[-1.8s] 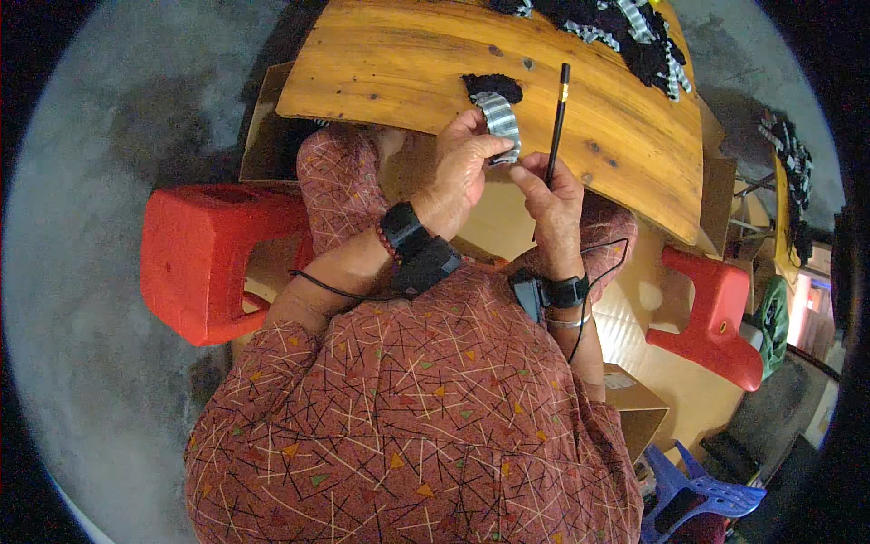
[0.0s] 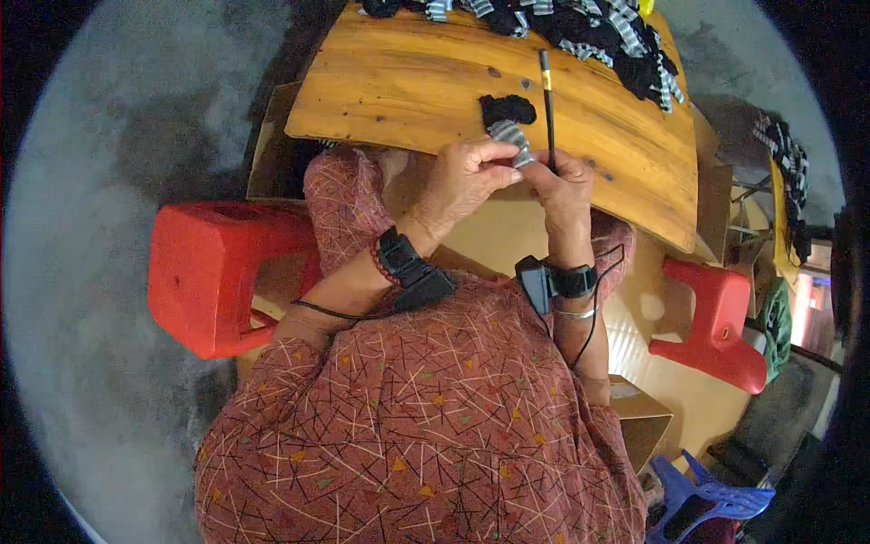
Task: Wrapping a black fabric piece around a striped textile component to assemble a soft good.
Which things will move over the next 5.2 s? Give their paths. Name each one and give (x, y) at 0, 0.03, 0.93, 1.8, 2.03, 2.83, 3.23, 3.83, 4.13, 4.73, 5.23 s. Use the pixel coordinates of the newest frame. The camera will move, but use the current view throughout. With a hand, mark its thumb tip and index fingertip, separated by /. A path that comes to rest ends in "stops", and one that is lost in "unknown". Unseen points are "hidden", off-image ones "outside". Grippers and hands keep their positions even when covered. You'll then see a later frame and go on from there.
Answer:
black-and-white striped fabric tube with black end: (504, 128) (505, 127) (504, 130) (507, 127) (517, 137) (540, 149) (530, 143) (552, 150) (556, 140) (528, 136) (505, 169)
thin black stick with gold band: (551, 132) (551, 132) (525, 148) (545, 132) (537, 128) (531, 140) (540, 142) (533, 151) (541, 147) (532, 134) (531, 140)
left hand: (515, 174)/(512, 151) (515, 175)/(513, 153) (518, 180)/(523, 168) (519, 167)/(518, 164) (511, 178)/(506, 167) (511, 164)/(515, 165) (515, 165)/(520, 160) (518, 168)/(530, 159) (528, 162)/(538, 154) (517, 161)/(522, 161) (518, 209)/(517, 212)
right hand: (527, 166)/(526, 164) (526, 166)/(525, 165) (528, 182)/(533, 185) (529, 163)/(525, 165) (526, 169)/(521, 171) (535, 171)/(538, 168) (515, 173)/(519, 169) (535, 180)/(538, 172) (545, 178)/(550, 173) (544, 170)/(550, 167) (532, 180)/(535, 175)

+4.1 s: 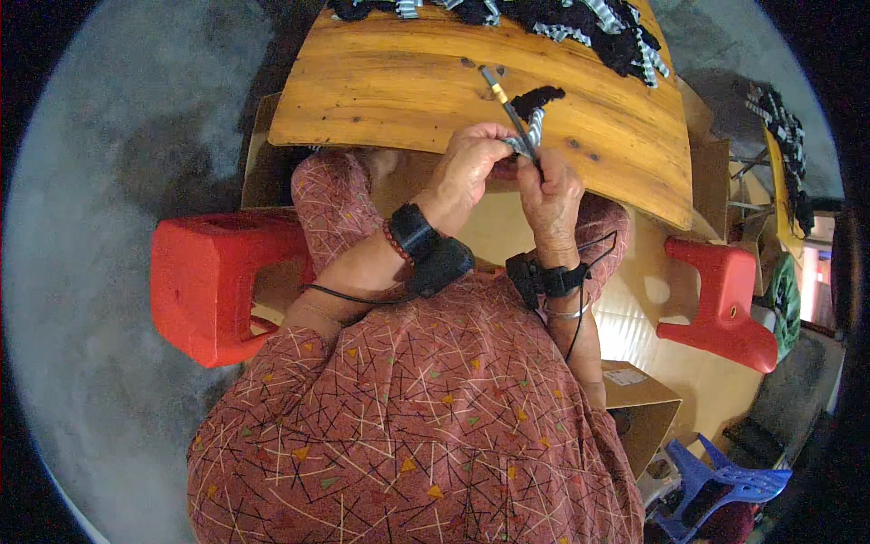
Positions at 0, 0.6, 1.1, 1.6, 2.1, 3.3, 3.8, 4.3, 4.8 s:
black-and-white striped fabric tube with black end: (536, 122) (507, 121) (485, 157) (493, 153) (485, 159) (480, 151) (470, 158) (474, 153) (476, 162)
thin black stick with gold band: (521, 131) (511, 119) (510, 125) (515, 121) (501, 127) (496, 123) (488, 132) (474, 132) (509, 137)
left hand: (510, 148)/(519, 139) (498, 147)/(504, 147) (501, 196)/(501, 199) (483, 159)/(489, 158) (479, 158)/(488, 148) (464, 150)/(472, 143) (467, 150)/(475, 144) (460, 144)/(466, 139) (472, 162)/(476, 152)
right hand: (527, 163)/(532, 157) (526, 155)/(533, 151) (514, 165)/(518, 160) (501, 165)/(492, 163) (500, 164)/(496, 159) (488, 158)/(484, 152) (487, 167)/(483, 162) (490, 161)/(496, 162) (495, 156)/(489, 153)

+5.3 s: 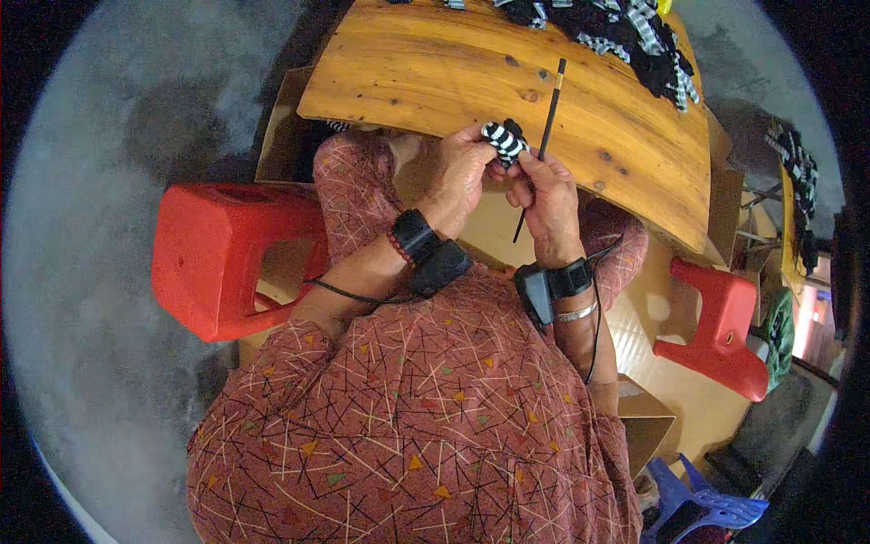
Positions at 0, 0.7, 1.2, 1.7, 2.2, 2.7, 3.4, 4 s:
black-and-white striped fabric tube with black end: (506, 143) (509, 139) (473, 116) (450, 93) (462, 96) (468, 104) (440, 73) (443, 76)
thin black stick with gold band: (542, 147) (542, 132) (534, 126) (508, 142) (505, 146) (500, 150) (493, 142) (487, 135)
left hand: (500, 146)/(509, 139) (505, 141)/(510, 129) (460, 87)/(478, 95) (429, 66)/(449, 61) (449, 71)/(466, 75) (465, 83)/(477, 91) (479, 105)/(488, 109) (414, 57)/(453, 59)
right hand: (526, 154)/(519, 154) (512, 164)/(507, 153) (530, 158)/(522, 157) (525, 169)/(526, 180) (520, 169)/(523, 184) (508, 163)/(507, 183) (479, 115)/(478, 122) (496, 157)/(500, 173)

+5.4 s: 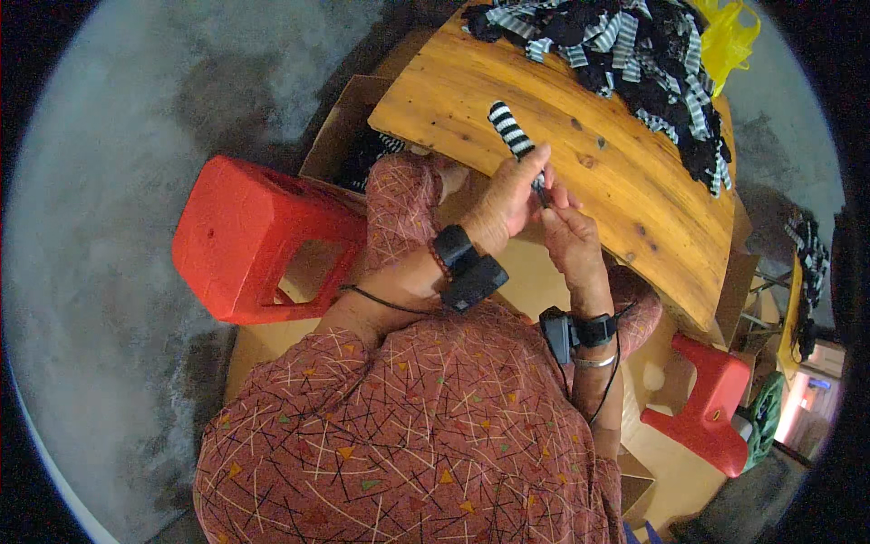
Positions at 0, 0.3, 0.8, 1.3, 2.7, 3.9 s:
black-and-white striped fabric tube with black end: (518, 140) (522, 135) (512, 117) (547, 144) (521, 131) (543, 127)
left hand: (537, 143)/(542, 177) (553, 172)/(549, 190) (513, 126)/(528, 133) (552, 171)/(559, 168) (484, 87)/(521, 106) (554, 123)/(550, 116)
right hand: (545, 213)/(536, 219) (543, 194)/(531, 202) (550, 233)/(543, 240) (563, 197)/(549, 204) (544, 220)/(540, 225) (551, 210)/(542, 224)

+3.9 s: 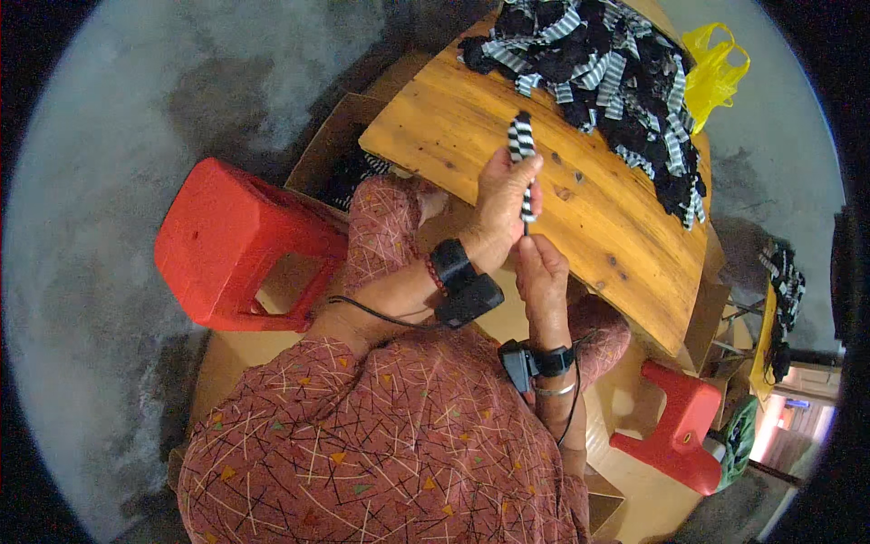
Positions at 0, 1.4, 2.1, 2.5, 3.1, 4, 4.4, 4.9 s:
black-and-white striped fabric tube with black end: (525, 160) (520, 173) (521, 177) (524, 172) (520, 183) (514, 175) (532, 182) (520, 190)
thin black stick with gold band: (526, 228) hidden (539, 240) (539, 244) (538, 249) (531, 251) (536, 308) (535, 310)
left hand: (535, 157)/(532, 150) (497, 128)/(531, 147) (495, 113)/(526, 124) (504, 131)/(545, 147) (507, 119)/(525, 129) (511, 137)/(524, 145) (548, 181)/(546, 178) (504, 125)/(526, 133)
right hand: (526, 239)/(517, 252) (530, 228)/(519, 236) (537, 254)/(537, 257) (535, 230)/(529, 240) (535, 266)/(537, 271) (530, 261)/(523, 269) (541, 240)/(529, 250) (536, 256)/(525, 267)

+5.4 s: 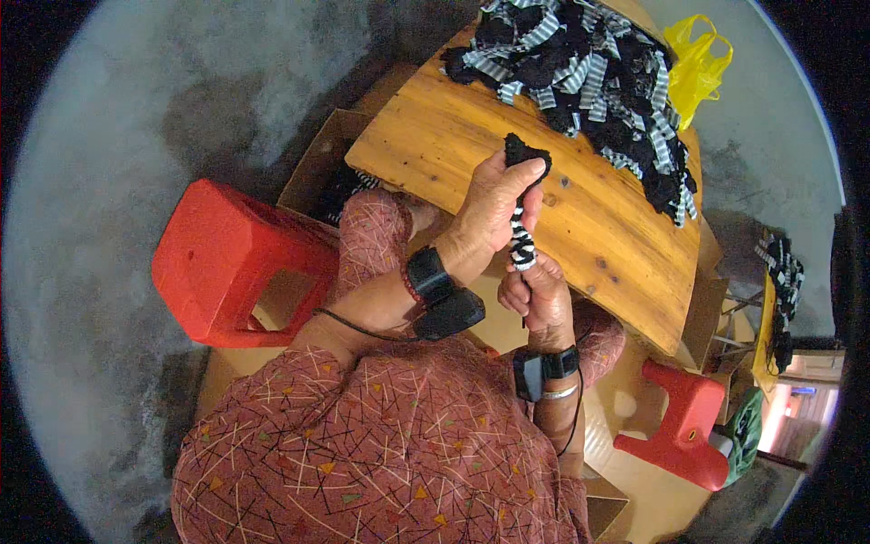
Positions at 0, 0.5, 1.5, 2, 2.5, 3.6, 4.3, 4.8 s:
black-and-white striped fabric tube with black end: (521, 201) (526, 203) (540, 209) (529, 215) (519, 202) (528, 210) (525, 222) (529, 213)
left hand: (538, 165)/(535, 171) (532, 146)/(536, 152) (559, 182)/(558, 184) (524, 141)/(548, 147) (520, 144)/(528, 159) (501, 161)/(515, 146) (520, 178)/(520, 155) (524, 191)/(537, 179)
right hand: (530, 254)/(514, 268) (539, 266)/(528, 277) (532, 255)/(520, 264) (537, 266)/(520, 276) (529, 247)/(524, 251) (536, 266)/(526, 277) (534, 285)/(525, 295) (531, 265)/(517, 277)

